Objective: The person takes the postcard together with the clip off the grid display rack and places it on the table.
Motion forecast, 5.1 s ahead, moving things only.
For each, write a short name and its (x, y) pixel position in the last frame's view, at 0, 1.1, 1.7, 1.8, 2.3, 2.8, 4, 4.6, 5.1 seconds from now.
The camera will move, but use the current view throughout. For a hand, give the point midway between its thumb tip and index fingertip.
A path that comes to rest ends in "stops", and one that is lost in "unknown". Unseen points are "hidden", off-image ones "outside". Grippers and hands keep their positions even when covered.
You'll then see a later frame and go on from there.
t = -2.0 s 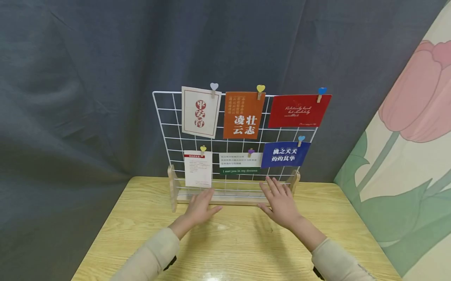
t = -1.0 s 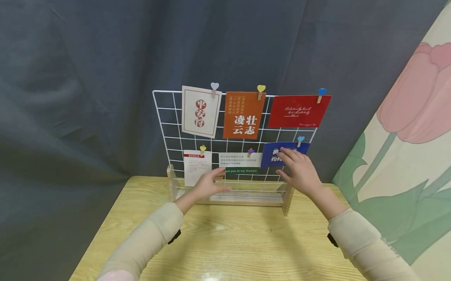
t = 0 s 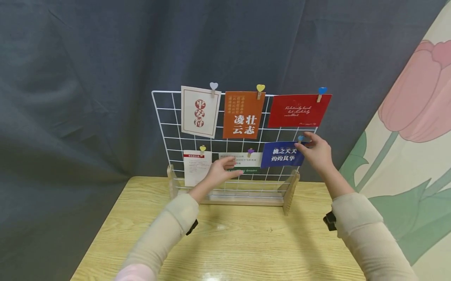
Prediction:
blue postcard with white Chinese characters: (283, 155) (283, 155) (283, 155) (284, 154) (285, 154) (286, 156) (283, 158) (282, 162) (275, 168)
left hand: (244, 164) (261, 159) (266, 156) (267, 155) (270, 155) (273, 156) (271, 157) (268, 160) (259, 164)

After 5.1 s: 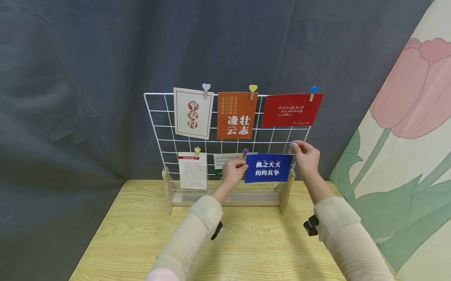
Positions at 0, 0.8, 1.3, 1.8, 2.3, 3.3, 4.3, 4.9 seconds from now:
blue postcard with white Chinese characters: (268, 168) (259, 178) (251, 186) (245, 190) (240, 199) (223, 213) (204, 218) (194, 222)
light blue heart wooden clip: (292, 147) (284, 157) (284, 163) (280, 172) (280, 180) (281, 196) (292, 215) (302, 225)
left hand: (254, 164) (243, 175) (236, 183) (230, 188) (225, 197) (209, 210) (190, 217) (180, 220)
right hand: (298, 143) (291, 153) (289, 160) (286, 168) (285, 177) (286, 194) (296, 212) (307, 222)

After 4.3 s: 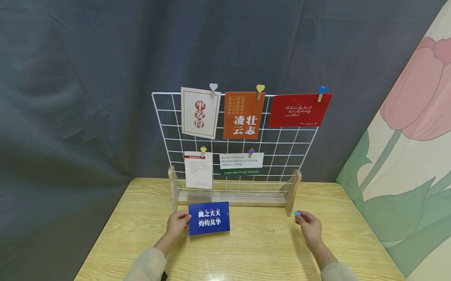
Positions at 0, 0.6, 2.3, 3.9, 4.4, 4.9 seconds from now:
blue postcard with white Chinese characters: (209, 218) (199, 222) (196, 220) stops
light blue heart wooden clip: (297, 216) (308, 227) (327, 250) (331, 257) stops
left hand: (195, 216) (186, 219) (184, 216) (179, 220) (180, 218) (178, 216)
right hand: (302, 213) (313, 224) (335, 250) (344, 260) (347, 258) unknown

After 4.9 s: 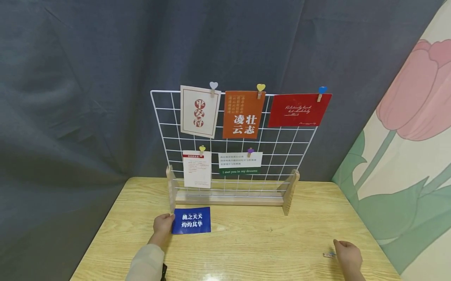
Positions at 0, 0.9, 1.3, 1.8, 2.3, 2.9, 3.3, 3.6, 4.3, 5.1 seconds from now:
left hand: (175, 216) (168, 209) (164, 201) (164, 193) (171, 184) (181, 174) (194, 170) (201, 168) (213, 166) (221, 165)

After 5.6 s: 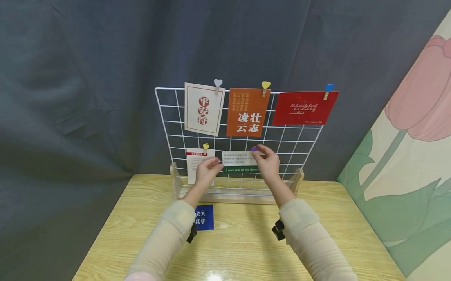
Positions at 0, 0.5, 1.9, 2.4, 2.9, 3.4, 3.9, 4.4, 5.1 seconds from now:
white and green postcard: (242, 162) (242, 162) (241, 164) (242, 165) (241, 165) (241, 164) (241, 166) (240, 166) (236, 172)

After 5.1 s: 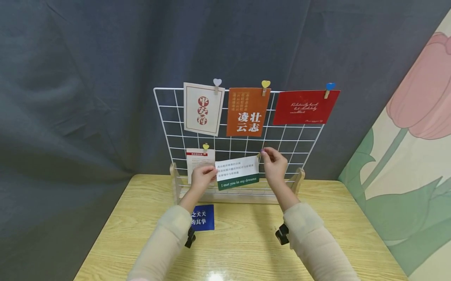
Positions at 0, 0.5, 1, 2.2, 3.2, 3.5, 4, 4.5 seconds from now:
white and green postcard: (237, 173) (234, 180) (229, 190) (210, 214) (202, 231) (201, 234) (198, 240) (194, 243)
purple heart wooden clip: (261, 153) (261, 161) (265, 171) (288, 197) (305, 218) (316, 226) (330, 237) (334, 242)
left hand: (223, 170) (219, 177) (215, 185) (196, 209) (189, 225) (188, 229) (184, 234) (179, 237)
right hand: (268, 151) (269, 159) (272, 168) (293, 196) (313, 216) (326, 225) (342, 236) (346, 242)

